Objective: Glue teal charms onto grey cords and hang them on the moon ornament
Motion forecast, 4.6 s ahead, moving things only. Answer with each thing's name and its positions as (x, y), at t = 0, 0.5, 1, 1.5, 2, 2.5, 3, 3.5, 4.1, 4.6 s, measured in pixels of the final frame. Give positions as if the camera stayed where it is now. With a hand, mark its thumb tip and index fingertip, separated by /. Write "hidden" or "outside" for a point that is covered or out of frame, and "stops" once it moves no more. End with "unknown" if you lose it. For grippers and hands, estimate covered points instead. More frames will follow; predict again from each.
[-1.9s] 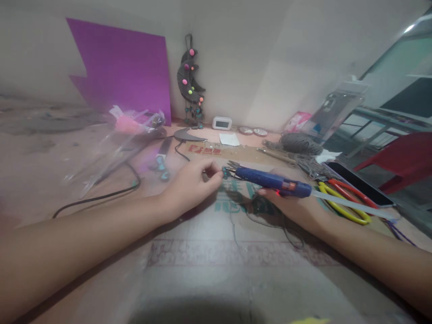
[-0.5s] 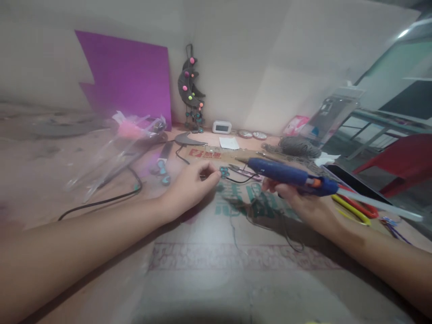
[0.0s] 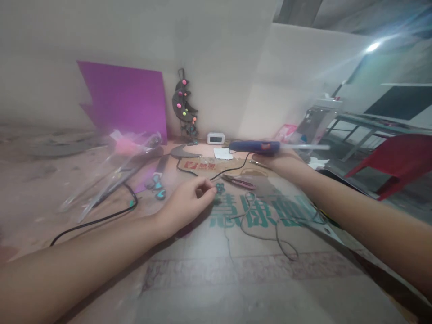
blue hot glue gun: (255, 148) (241, 144) stops
pink thread snips: (238, 182) (238, 182) (238, 182) (242, 173) (241, 191) (246, 184) (253, 197) (250, 204) (245, 206) (239, 208)
long grey cord: (277, 237) (277, 237) (277, 237) (277, 237) hidden hidden hidden (231, 226) (227, 226) (227, 226)
left hand: (214, 190)/(213, 196) (215, 191)/(213, 197) (215, 191)/(212, 197) (215, 192)/(213, 197) (213, 194)/(212, 199) (213, 193)/(211, 198) (214, 195)/(212, 200) (215, 197)/(212, 201) (215, 199)/(213, 203) (216, 193)/(213, 200)
right hand: (252, 156)/(252, 149) (241, 152)/(244, 149) (243, 177)/(244, 168) (249, 175)/(243, 176) (246, 195)/(236, 188) (248, 194)/(241, 192) (241, 222)/(241, 206) (239, 211)/(248, 221) (236, 219)/(237, 216) (235, 220)/(231, 219)

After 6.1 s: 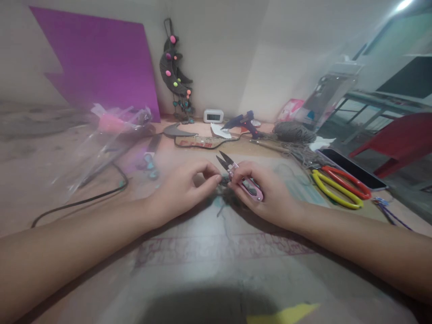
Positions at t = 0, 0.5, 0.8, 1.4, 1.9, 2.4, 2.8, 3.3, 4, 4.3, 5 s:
pink thread snips: (240, 176) (243, 172) (242, 172) (243, 169) (239, 176) (240, 175) (244, 168) (243, 168) (244, 162) (237, 173) (236, 175)
teal flower charm: (225, 180) (225, 176) (226, 177) (226, 175) (225, 179) (223, 180) (226, 173) (226, 174) (219, 169) (220, 169) (221, 173)
long grey cord: (223, 203) (223, 203) (224, 203) (224, 203) (223, 204) (223, 204) (225, 202) (225, 202) (243, 207) stops
left hand: (221, 178)/(218, 183) (216, 171)/(222, 176) (212, 167)/(214, 171) (220, 169)/(217, 173) (222, 178)/(217, 183) (225, 186)/(220, 179) (214, 167)/(212, 175) (221, 177)/(220, 184) (214, 173)/(210, 179) (213, 173)/(210, 180) (214, 178)/(211, 185)
right hand: (236, 187)/(236, 187) (237, 181)/(239, 180) (236, 180)/(238, 179) (235, 178)/(239, 174) (233, 184)/(235, 183) (233, 184)/(235, 181) (235, 176)/(240, 172) (234, 178)/(239, 174) (243, 165)/(239, 158) (235, 181)/(226, 166) (236, 179)/(228, 168)

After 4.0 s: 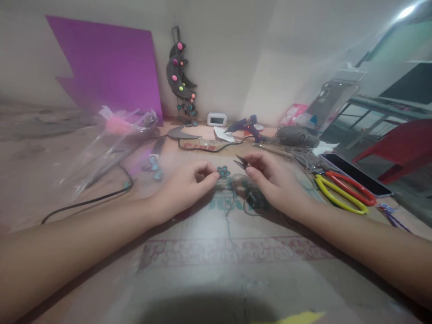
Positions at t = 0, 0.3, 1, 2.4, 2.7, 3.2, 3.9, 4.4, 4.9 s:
pink thread snips: (248, 166) (241, 177) (240, 178) (242, 176) (241, 177) (242, 178) (254, 165) (250, 177) (247, 184)
teal flower charm: (223, 172) (224, 172) (225, 176) (223, 175) (224, 176) (224, 176) (226, 175) (231, 179) (230, 183)
left hand: (218, 176)/(214, 182) (217, 176)/(214, 183) (218, 181)/(215, 188) (217, 180)/(215, 186) (218, 180)/(215, 187) (219, 181)/(215, 188) (219, 179)/(215, 186) (224, 181)/(222, 188) (227, 186)/(222, 184)
right hand: (247, 168)/(243, 161) (239, 185)/(230, 169) (240, 182)/(232, 171) (242, 180)/(233, 172) (241, 180)/(232, 172) (240, 181)/(231, 172) (241, 171)/(238, 165) (237, 183)/(239, 189) (240, 190)/(237, 192)

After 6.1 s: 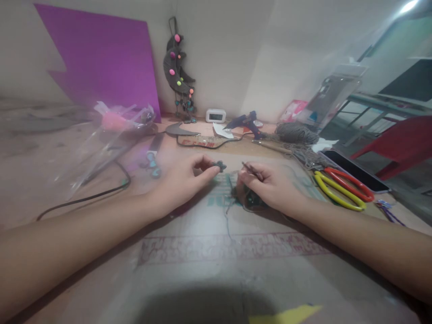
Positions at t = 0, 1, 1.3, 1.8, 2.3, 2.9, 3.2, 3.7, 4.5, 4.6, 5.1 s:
pink thread snips: (253, 171) (242, 177) (240, 183) (237, 188) (237, 185) (247, 164) (258, 151) (249, 170) (298, 140) (297, 135) (251, 170)
teal flower charm: (221, 167) (227, 185) hidden hidden hidden (220, 180) stops
long grey cord: (246, 207) (241, 204) hidden hidden hidden (259, 206) (259, 206) (262, 199) (288, 176) (287, 176) (227, 164)
left hand: (220, 169)/(213, 174) (225, 183)/(233, 178) (228, 185)/(234, 181) (227, 185)/(225, 187) (231, 191)/(235, 193) (212, 173)/(216, 178) (201, 155)/(200, 175) (213, 155)/(208, 172) (198, 148)/(189, 158) (195, 157)/(189, 161) (197, 168)/(197, 171)
right hand: (237, 175)/(243, 189) (229, 188)/(223, 190) (225, 196)/(225, 192) (223, 202)/(222, 191) (226, 194)/(224, 178) (233, 172)/(232, 165) (244, 157)/(243, 156) (242, 175)/(240, 177) (286, 149)/(285, 148) (286, 141)/(281, 141) (246, 173)/(239, 174)

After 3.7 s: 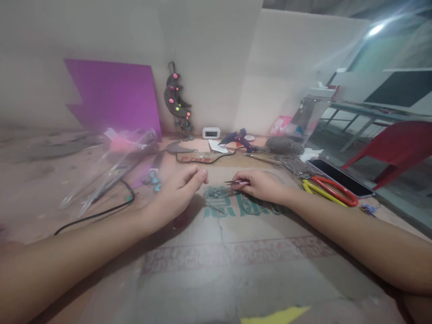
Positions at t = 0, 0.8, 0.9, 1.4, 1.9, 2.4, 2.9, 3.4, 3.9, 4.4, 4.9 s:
pink thread snips: (239, 183) (282, 153) (279, 149) (240, 182) (242, 173) (242, 173) (243, 172) (243, 173) stops
teal flower charm: (213, 193) (213, 193) (213, 193) (213, 193) (213, 193) (213, 193) (213, 193) (209, 191) (217, 192) (221, 194) (221, 198)
long grey cord: (253, 209) (279, 185) (277, 186) (220, 178) stops
left hand: (206, 171)/(203, 186) (194, 165)/(186, 174) (192, 173)/(187, 176) (194, 183)/(195, 186) (175, 175)/(176, 178) (225, 237)/(245, 237) (210, 199)/(223, 185) (207, 197)/(214, 187) (216, 192)/(219, 178) (218, 194)/(218, 179) (220, 195)/(216, 202)
right hand: (236, 187)/(234, 189) (275, 161)/(275, 160) (273, 154)/(270, 154) (239, 185)/(233, 186) (245, 175)/(237, 171) (245, 176)/(237, 172) (244, 176)/(237, 172) (244, 176)/(237, 172) (240, 170)/(237, 169) (225, 196)/(223, 200) (225, 197)/(226, 202)

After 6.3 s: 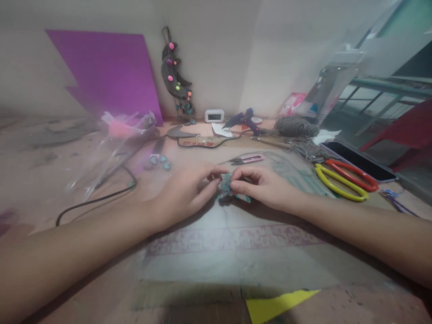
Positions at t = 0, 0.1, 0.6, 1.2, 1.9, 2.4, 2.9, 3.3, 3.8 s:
teal flower charm: (225, 183) (226, 181) (224, 178) (164, 153) (154, 157) hidden hidden hidden hidden
left hand: (216, 181)/(225, 175) (215, 177)/(221, 178) (218, 178)/(216, 185) (164, 149)/(159, 154) (161, 129)/(155, 142) unknown
right hand: (228, 186)/(232, 192) (229, 182)/(234, 188) (235, 169)/(232, 180) (238, 171)/(252, 177) (245, 181)/(253, 184) (244, 181)/(252, 185) (241, 181)/(251, 185) stops

